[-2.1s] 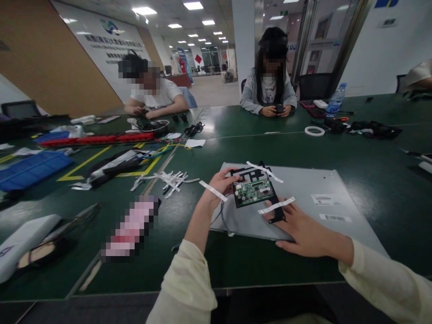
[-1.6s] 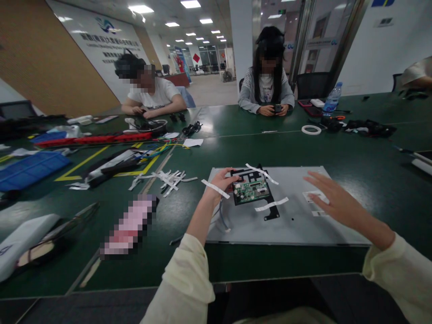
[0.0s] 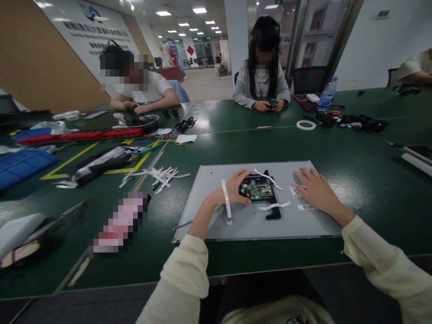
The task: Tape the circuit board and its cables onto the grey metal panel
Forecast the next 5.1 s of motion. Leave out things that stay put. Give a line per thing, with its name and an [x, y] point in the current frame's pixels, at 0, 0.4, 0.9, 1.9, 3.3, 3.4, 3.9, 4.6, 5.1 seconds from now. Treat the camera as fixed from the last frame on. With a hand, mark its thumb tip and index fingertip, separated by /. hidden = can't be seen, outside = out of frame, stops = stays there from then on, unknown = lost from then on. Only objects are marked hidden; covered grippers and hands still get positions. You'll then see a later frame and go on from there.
white tape strip: [226, 199] [227, 198] [240, 190] [251, 196] [251, 194] [251, 193] [248, 192] [245, 201] [246, 204]
left hand: [250, 204]/[252, 172] [251, 202]/[252, 171] [260, 177]/[261, 166] [261, 179]/[263, 172] [260, 179]/[262, 173] [260, 178]/[261, 173] [261, 177]/[260, 171] [272, 190]/[273, 198] [268, 199]/[268, 207]
right hand: [298, 186]/[295, 174] [297, 186]/[295, 174] [297, 186]/[295, 173] [295, 187]/[294, 173] [283, 206]/[274, 187] [285, 204]/[275, 187] [290, 195]/[280, 190] [287, 197]/[281, 199] [287, 200]/[280, 202]

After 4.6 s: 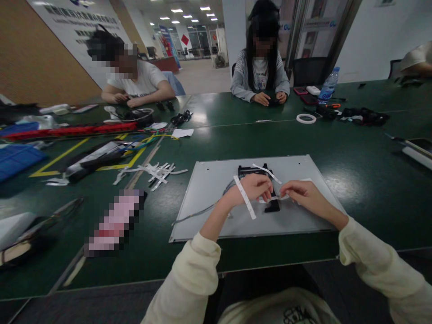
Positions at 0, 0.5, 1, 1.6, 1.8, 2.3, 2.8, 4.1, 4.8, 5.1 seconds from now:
white tape strip: [244, 197] [245, 200] [235, 197] [229, 186] [226, 185] [232, 175] [228, 186] stops
left hand: [271, 186]/[272, 194] [267, 195]/[268, 203] [260, 196]/[255, 205] [238, 161]/[238, 172] [227, 164]/[226, 172] [227, 194]/[227, 186] [219, 192]/[224, 187] [218, 202]/[223, 190] [217, 197]/[223, 189] [218, 194]/[222, 181]
right hand: [287, 193]/[281, 195] [287, 196]/[280, 198] [293, 188]/[286, 188] [240, 193]/[239, 175] [242, 186]/[238, 184] [239, 190]/[233, 186] [232, 203]/[225, 195] [233, 202]/[226, 196] [232, 204]/[224, 195] [230, 206]/[223, 196]

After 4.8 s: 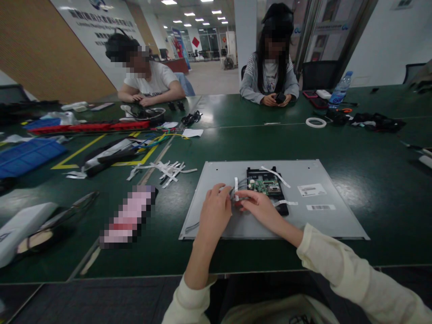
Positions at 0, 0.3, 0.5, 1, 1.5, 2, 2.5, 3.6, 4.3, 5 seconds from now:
left hand: [227, 196]/[233, 189] [229, 193]/[233, 180] [227, 192]/[231, 180] [229, 192]/[236, 182] [227, 193]/[235, 182] [229, 198]/[238, 184] [235, 194]/[238, 184] [241, 197]/[239, 184] [245, 213]/[243, 197] [229, 208]/[222, 188]
right hand: [242, 204]/[234, 195] [240, 206]/[234, 195] [238, 210]/[233, 195] [237, 210]/[233, 196] [238, 210]/[233, 195] [240, 209]/[231, 199] [239, 209]/[231, 205] [304, 220]/[299, 201] [306, 220]/[300, 202] [300, 235]/[290, 199]

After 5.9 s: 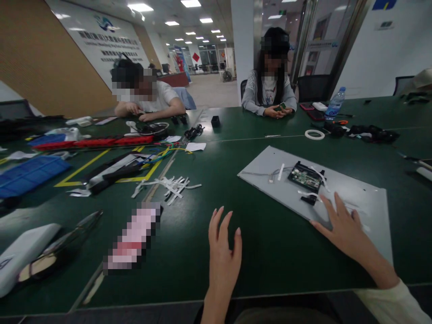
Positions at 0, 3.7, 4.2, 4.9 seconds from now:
grey metal panel: [321, 193] [364, 187] stops
circuit board with black bracket and cables: [306, 178] hidden [354, 163] [326, 162]
white tape strip: [318, 174] hidden [379, 165] [344, 152]
left hand: [236, 231]/[232, 213] [246, 234]/[247, 219] stops

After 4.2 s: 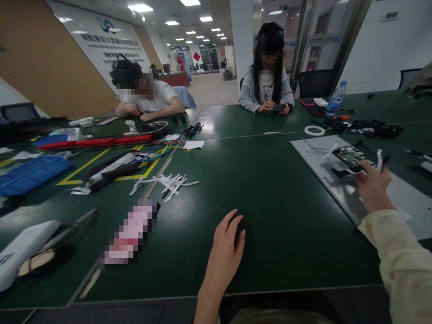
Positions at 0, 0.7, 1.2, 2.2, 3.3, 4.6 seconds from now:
circuit board with black bracket and cables: [354, 157] [324, 157] [274, 202] [268, 199] stops
white tape strip: [379, 159] [342, 146] [285, 182] [279, 181] [279, 183] [277, 187]
left hand: [242, 233]/[244, 216] [242, 233]/[245, 216] [241, 223]/[241, 205] [256, 188]/[258, 184] [256, 189]/[259, 185] [255, 189]/[255, 182]
right hand: [359, 165]/[375, 162] [336, 164]/[340, 152] [286, 200]/[281, 185] [289, 187]/[289, 193] [283, 181]/[279, 180] [355, 167]/[356, 171]

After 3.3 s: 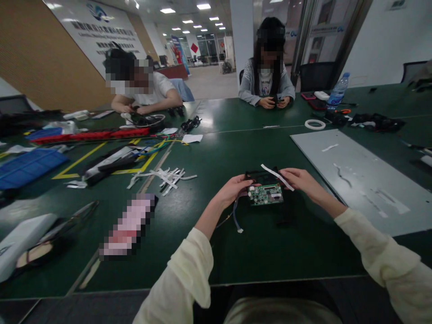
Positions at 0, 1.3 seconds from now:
right hand: [282, 174]/[278, 174] [355, 161]/[356, 165]

